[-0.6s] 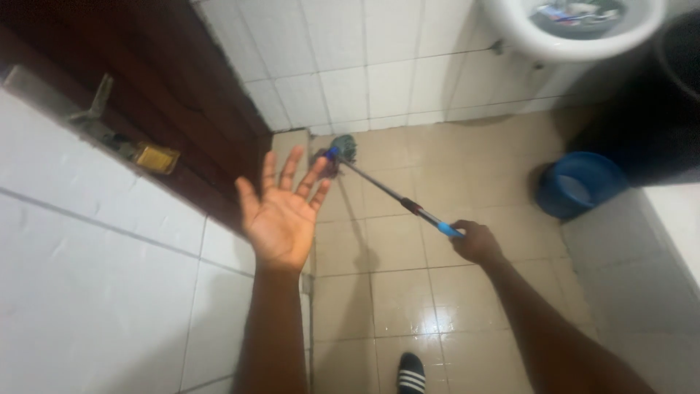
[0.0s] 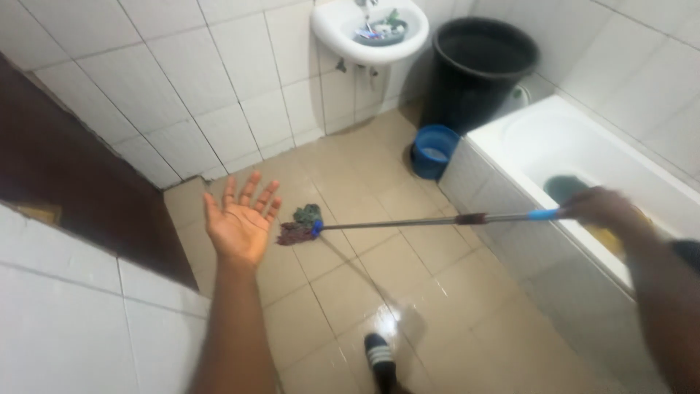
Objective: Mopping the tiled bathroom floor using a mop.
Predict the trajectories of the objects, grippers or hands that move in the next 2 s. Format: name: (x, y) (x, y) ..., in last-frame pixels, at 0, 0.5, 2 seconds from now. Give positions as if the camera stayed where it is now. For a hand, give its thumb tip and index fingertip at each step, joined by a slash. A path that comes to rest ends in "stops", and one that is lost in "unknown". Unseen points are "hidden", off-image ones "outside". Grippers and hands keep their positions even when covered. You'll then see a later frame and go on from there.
mop with metal pole and blue grip: (421, 222) (447, 241) (331, 213)
left hand: (201, 192)/(230, 172) (219, 194)/(245, 185) (158, 202)/(207, 191)
right hand: (558, 215)/(562, 208) (572, 244)/(575, 236) (375, 252)/(384, 245)

